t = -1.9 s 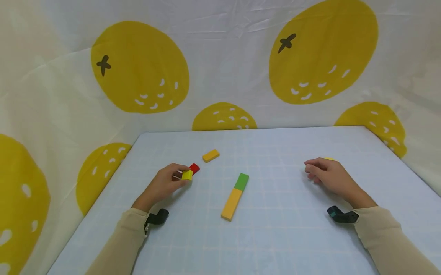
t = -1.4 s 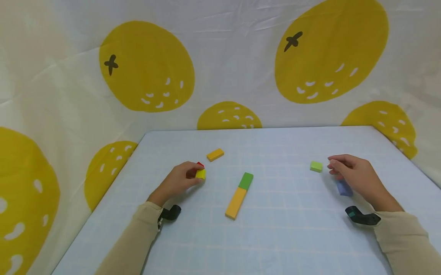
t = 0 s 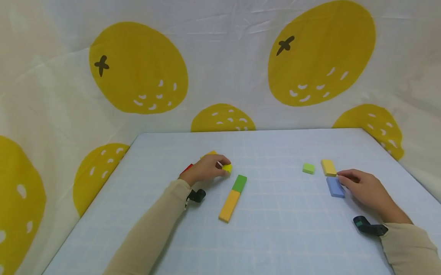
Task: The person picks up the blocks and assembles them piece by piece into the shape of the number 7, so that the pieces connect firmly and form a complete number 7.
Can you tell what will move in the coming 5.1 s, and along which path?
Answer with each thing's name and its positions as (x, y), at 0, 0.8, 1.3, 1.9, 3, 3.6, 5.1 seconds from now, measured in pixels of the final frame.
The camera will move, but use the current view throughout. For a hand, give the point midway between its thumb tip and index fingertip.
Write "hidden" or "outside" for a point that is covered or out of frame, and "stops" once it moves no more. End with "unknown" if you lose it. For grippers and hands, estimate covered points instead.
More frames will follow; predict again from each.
small bright yellow square block: (227, 169) (233, 167) (236, 167) (240, 168) (243, 170) (244, 170) (245, 173)
left hand: (229, 170) (234, 169) (239, 169) (241, 170) (242, 169) (242, 170) (248, 176)

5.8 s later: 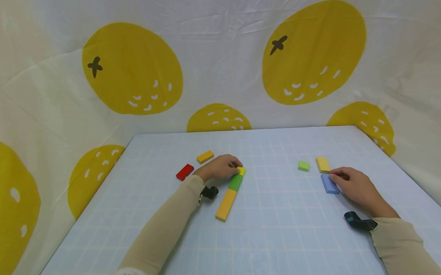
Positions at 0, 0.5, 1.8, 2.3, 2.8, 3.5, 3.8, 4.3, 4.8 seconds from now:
blue rectangular block: (329, 183) (329, 183) (329, 184) (328, 183) (314, 176) (267, 156) (259, 152) (249, 156) (246, 160)
left hand: (240, 171) (240, 171) (216, 164) (201, 156) (183, 155) (181, 165) stops
right hand: (333, 176) (330, 178) (330, 179) (326, 177) (316, 169) (269, 149) (260, 147) (251, 152) (247, 155)

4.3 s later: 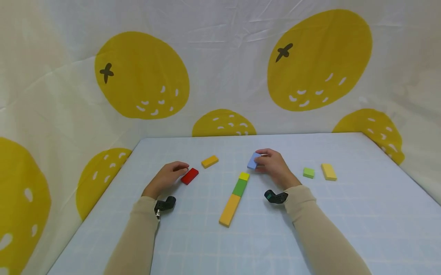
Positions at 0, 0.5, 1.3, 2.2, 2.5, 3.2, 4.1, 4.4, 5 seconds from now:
right hand: (256, 156) (251, 160) (250, 162) stops

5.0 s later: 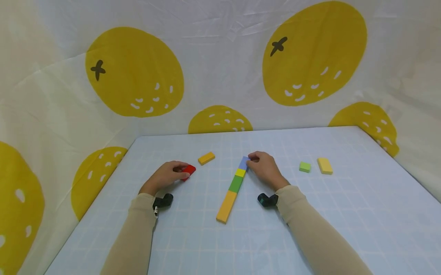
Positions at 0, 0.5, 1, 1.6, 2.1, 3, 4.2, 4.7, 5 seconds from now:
red rectangular block: (187, 171) (188, 170) (187, 171) (184, 168) (182, 164) (180, 164) (199, 159) (214, 153) (220, 153)
left hand: (186, 171) (188, 173) (187, 172) (183, 168) (181, 166) (179, 165) (199, 160) (213, 155) (220, 155)
right hand: (247, 160) (251, 160) (265, 162) (281, 161) (305, 151) (333, 152) (327, 160) stops

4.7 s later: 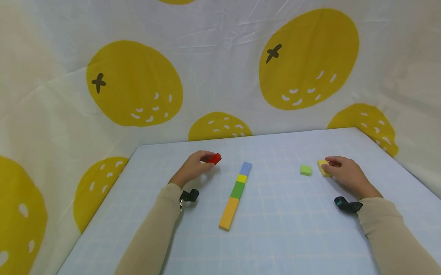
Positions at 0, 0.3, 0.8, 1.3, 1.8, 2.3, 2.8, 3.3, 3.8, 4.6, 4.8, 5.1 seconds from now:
red rectangular block: (214, 159) (220, 159) (226, 159) (232, 159) (237, 158) (239, 158) (242, 158) stops
left hand: (214, 161) (220, 160) (225, 161) (231, 160) (235, 159) (238, 159) (240, 159) stops

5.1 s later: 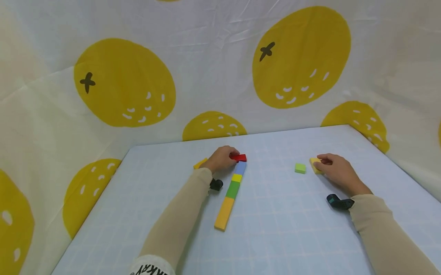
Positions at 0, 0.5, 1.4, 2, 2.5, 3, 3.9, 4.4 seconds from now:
left hand: (237, 159) (237, 160) (228, 159) (212, 159) (200, 160) (200, 163) stops

